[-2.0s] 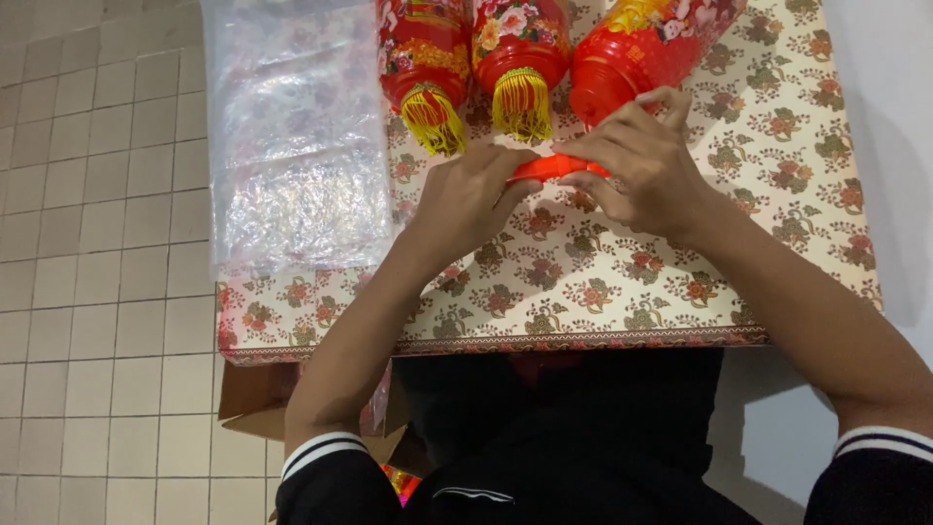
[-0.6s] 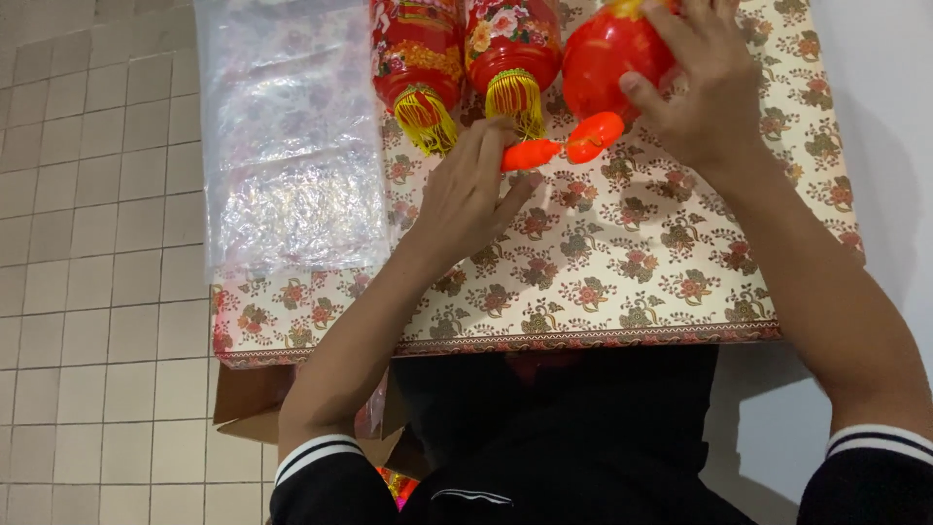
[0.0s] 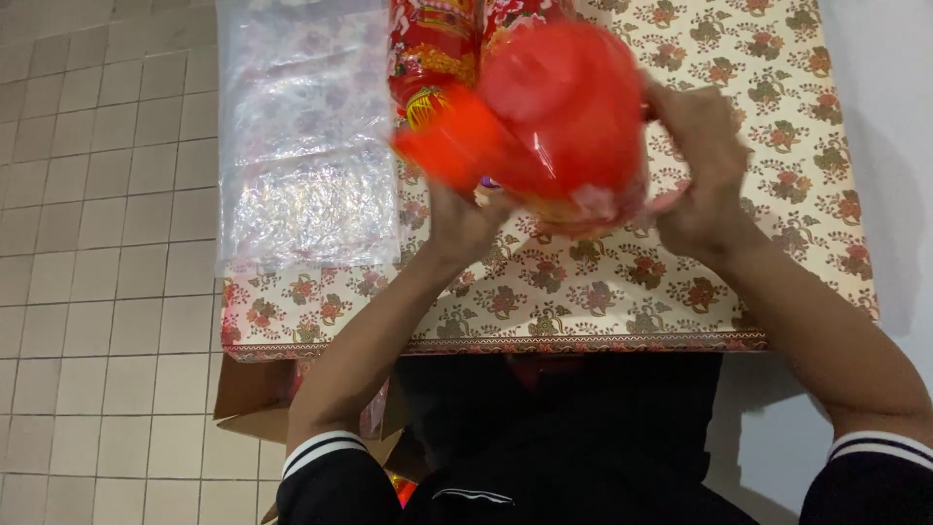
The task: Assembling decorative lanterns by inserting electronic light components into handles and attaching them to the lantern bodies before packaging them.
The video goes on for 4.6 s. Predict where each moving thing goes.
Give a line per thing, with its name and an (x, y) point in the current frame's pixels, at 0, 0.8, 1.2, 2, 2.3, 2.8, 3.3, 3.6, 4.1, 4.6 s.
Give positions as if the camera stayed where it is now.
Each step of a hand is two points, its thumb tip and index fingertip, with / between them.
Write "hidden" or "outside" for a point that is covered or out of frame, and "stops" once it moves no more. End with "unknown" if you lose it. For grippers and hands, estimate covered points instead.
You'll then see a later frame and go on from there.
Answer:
red printed lantern with yellow tassel: (566, 124) (552, 112) (550, 109) (544, 106) (547, 106) (558, 107) (498, 92) (495, 98) (462, 88) (431, 86)
orange plastic lantern handle: (437, 150) (453, 127) (472, 118) (463, 107) (464, 107) (480, 122) (421, 114) (419, 112) (393, 131) (371, 137)
left hand: (528, 190)/(506, 145) (532, 164)/(462, 93) (582, 204)/(442, 78) (525, 178)/(436, 56) (527, 186)/(434, 57) (561, 201)/(444, 72) (476, 140)/(410, 77) (472, 150)/(406, 83) (479, 157)/(362, 102) (468, 158)/(335, 114)
right hand: (651, 206)/(630, 89) (619, 171)/(630, 73) (594, 194)/(600, 96) (591, 195)/(606, 120) (596, 194)/(605, 127) (638, 176)/(624, 119) (574, 225)/(611, 158) (585, 197)/(603, 195) (558, 204)/(545, 181) (561, 189)/(554, 169)

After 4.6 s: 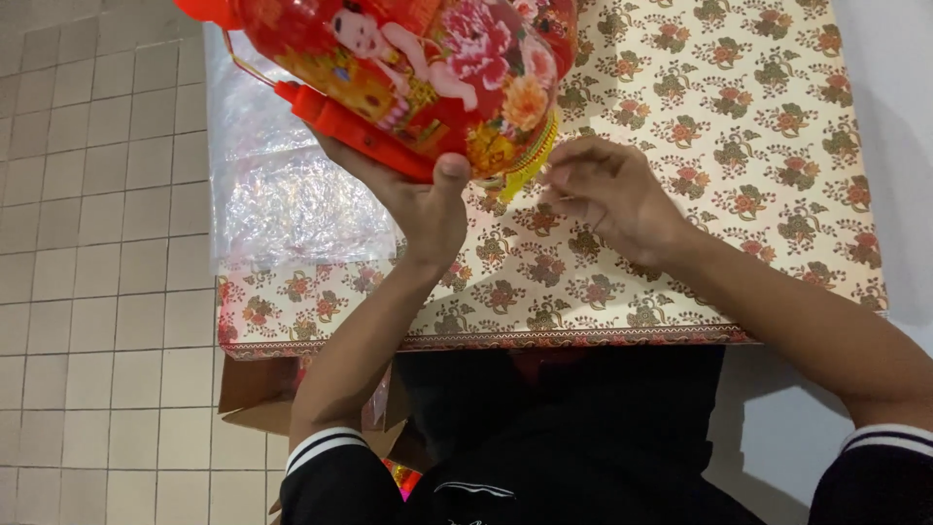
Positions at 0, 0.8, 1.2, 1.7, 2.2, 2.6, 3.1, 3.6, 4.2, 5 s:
red printed lantern with yellow tassel: (415, 76) (452, 84) (444, 83) (460, 81) (480, 84) (534, 87) (610, 138) (604, 162) (600, 176) (607, 163)
orange plastic lantern handle: (354, 131) (377, 123) (364, 116) (381, 116) (398, 107) (459, 155) (548, 226) (546, 270) (550, 268) (551, 256)
left hand: (456, 152)/(317, 107) (456, 159)/(345, 93) (442, 156)/(332, 85) (463, 162)/(349, 90) (490, 150)/(369, 67) (547, 190)/(468, 113) (590, 199)/(535, 103) (584, 219)/(523, 128) (574, 224)/(559, 165) (589, 206)/(529, 142)
right hand: (556, 180)/(549, 160) (555, 189)/(542, 134) (563, 172)/(546, 160) (576, 164)/(577, 158) (608, 139)/(609, 95) (590, 172)/(624, 56) (631, 202)/(677, 53) (673, 216)/(680, 106) (653, 201)/(666, 142) (571, 259)/(685, 93)

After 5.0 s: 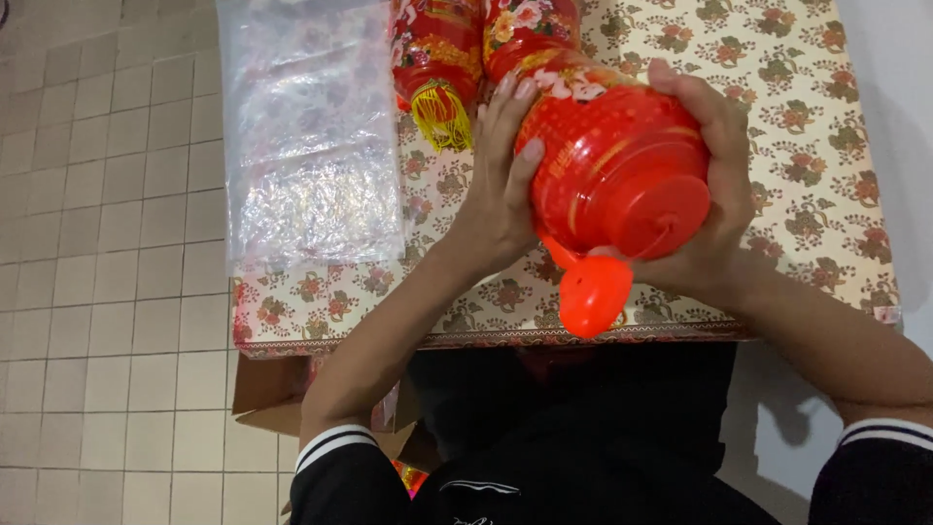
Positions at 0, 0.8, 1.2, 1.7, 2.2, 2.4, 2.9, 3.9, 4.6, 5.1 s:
red printed lantern with yellow tassel: (612, 160) (547, 111) (576, 94) (568, 98) (562, 100) (535, 106) (220, 206) (146, 250) (276, 370) (324, 432)
orange plastic lantern handle: (558, 252) (402, 101) (460, 65) (427, 72) (424, 85) (431, 102) (76, 220) (18, 290) (155, 314) (277, 373)
clear plastic bag: (312, 134) (312, 134) (312, 134) (312, 134) (312, 134) (312, 134) (312, 134) (345, 176) (325, 157) (300, 203)
left hand: (596, 205)/(536, 141) (442, 120)/(444, 67) (430, 107)/(459, 85) (419, 116)/(460, 121) (435, 123)/(471, 99) (498, 178)/(421, 72) (148, 256)/(124, 197) (75, 328)/(56, 257) (192, 408)/(218, 277) (315, 441)/(308, 315)
right hand: (577, 253)/(685, 89) (589, 195)/(622, 66) (634, 146)/(642, 40) (640, 145)/(639, 49) (618, 168)/(635, 49) (578, 191)/(614, 77) (425, 227)/(415, 217) (444, 203)/(451, 199) (431, 246)/(437, 245) (391, 228)/(395, 225)

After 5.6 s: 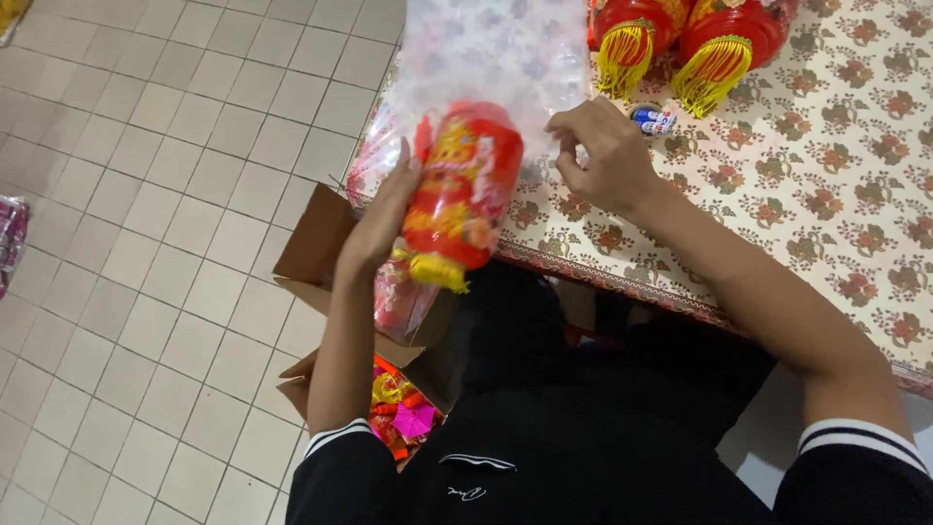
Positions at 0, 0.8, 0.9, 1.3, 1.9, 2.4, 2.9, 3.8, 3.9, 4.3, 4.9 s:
red printed lantern with yellow tassel: (464, 187) (492, 120) (491, 115) (514, 78) (525, 96) (505, 71) (514, 92) (513, 123) (511, 124) (537, 136) (538, 165)
orange plastic lantern handle: (423, 143) (433, 119) (436, 114) (501, 140) (524, 169) (517, 137) (505, 143) (533, 194) (534, 195) (552, 192) (555, 226)
clear plastic bag: (496, 73) (492, 88) (494, 89) (494, 85) (531, 103) (548, 115) (558, 131) (566, 166) (564, 166) (599, 150) (603, 177)
left hand: (438, 174)/(424, 154) (451, 168)/(410, 128) (457, 164)/(435, 142) (542, 207)/(531, 183) (552, 208)/(543, 164) (557, 189)/(567, 195) (572, 214)/(582, 211) (469, 175)/(486, 173) (472, 179)/(486, 174) (428, 191)/(447, 182) (393, 126)/(402, 130)
right hand: (559, 143)/(547, 135) (518, 201)/(535, 112) (522, 188)/(536, 113) (609, 104)/(618, 74) (588, 183)/(612, 171) (545, 130)/(551, 96) (563, 173)/(566, 174) (615, 304)/(691, 244) (599, 311)/(627, 245) (717, 202)/(708, 208) (758, 163)/(742, 179)

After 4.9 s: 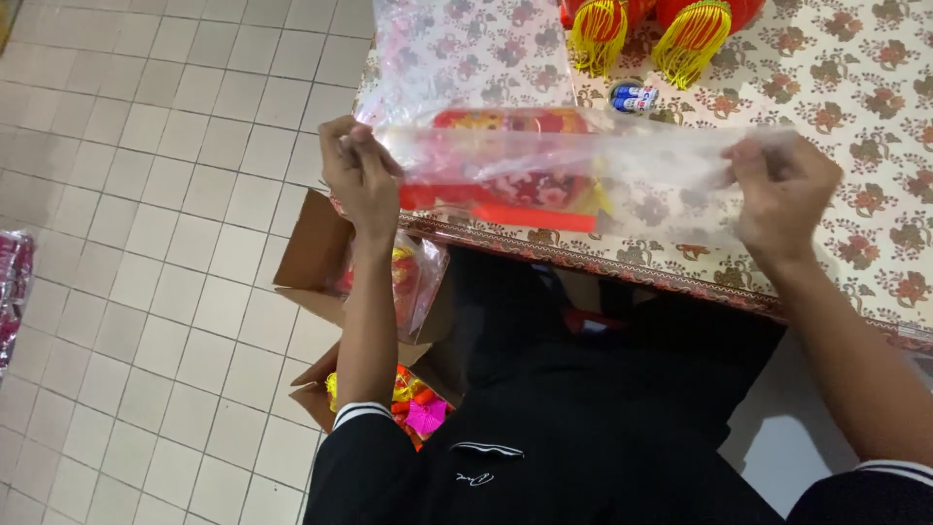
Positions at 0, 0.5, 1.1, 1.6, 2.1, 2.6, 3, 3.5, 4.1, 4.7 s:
red printed lantern with yellow tassel: (513, 157) (509, 159) (523, 159) (547, 171) (548, 166) (665, 175) (713, 276) (633, 150) (547, 60) (591, 114)
orange plastic lantern handle: (536, 219) (534, 221) (557, 218) (563, 222) (574, 208) (792, 100) (846, 241) (728, 146) (614, 73) hidden
clear plastic bag: (576, 168) (586, 169) (589, 163) (610, 168) (619, 149) (704, 142) (723, 259) (639, 160) (544, 68) (587, 118)
left hand: (359, 133)/(370, 135) (341, 158)/(354, 153) (422, 128)/(428, 70) (524, 117)/(504, 135) (554, 167)/(518, 88) (638, 235)/(579, 122) (612, 304)/(578, 184) (547, 227)/(538, 147) (560, 78)/outside (592, 142)/(586, 91)
right hand: (742, 134)/(727, 152) (759, 169)/(750, 165) (747, 123)/(745, 161) (779, 118)/(790, 123) (708, 186)/(711, 157) (609, 265)/(589, 212) (843, 203)/(648, 183) (766, 22)/(663, 45) (588, 71)/(611, 54) (582, 144)/(611, 114)

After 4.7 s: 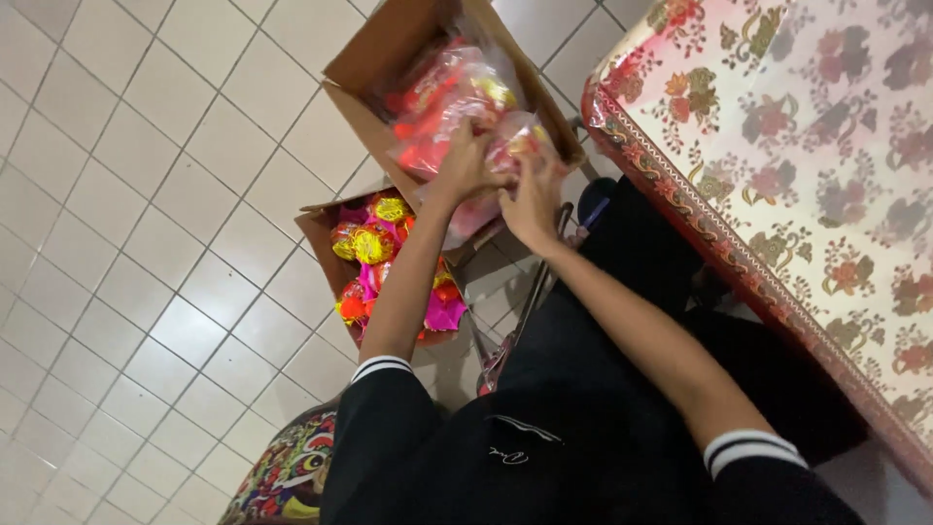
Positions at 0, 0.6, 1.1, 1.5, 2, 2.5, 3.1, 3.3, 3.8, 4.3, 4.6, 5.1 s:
red printed lantern with yellow tassel: (503, 163) (484, 181) (444, 261) hidden hidden hidden hidden hidden hidden hidden hidden hidden
red printed lantern with yellow tassel: (575, 71) (575, 71) (575, 71) (636, 16) (818, 43) (866, 61) (750, 59) (770, 58) stops
orange plastic lantern handle: hidden hidden hidden hidden hidden (572, 98) (589, 137) (594, 151) (596, 184) (593, 170) (545, 130) (546, 128)
clear plastic bag: (500, 168) (481, 184) (444, 261) hidden hidden hidden hidden hidden hidden hidden hidden hidden
left hand: (513, 184)/(497, 140) (467, 165)/(452, 129) (527, 252)/(545, 238) (600, 90)/(602, 65) (630, 110)/(591, 24) (599, 118)/(584, 89) (576, 153)/(587, 114) (578, 163)/(587, 140) (584, 187)/(582, 171) (585, 180)/(583, 158) (543, 150)/(559, 128) (546, 145)/(563, 112)
right hand: (505, 189)/(524, 157) (467, 185)/(474, 172) (668, 212)/(641, 165) (595, 52)/outside (904, 36)/outside outside (858, 13)/(847, 3) (694, 88)/(694, 62) (603, 198)/(601, 166) (614, 187)/(621, 156) (587, 206)/(594, 182) (545, 166)/(540, 153)

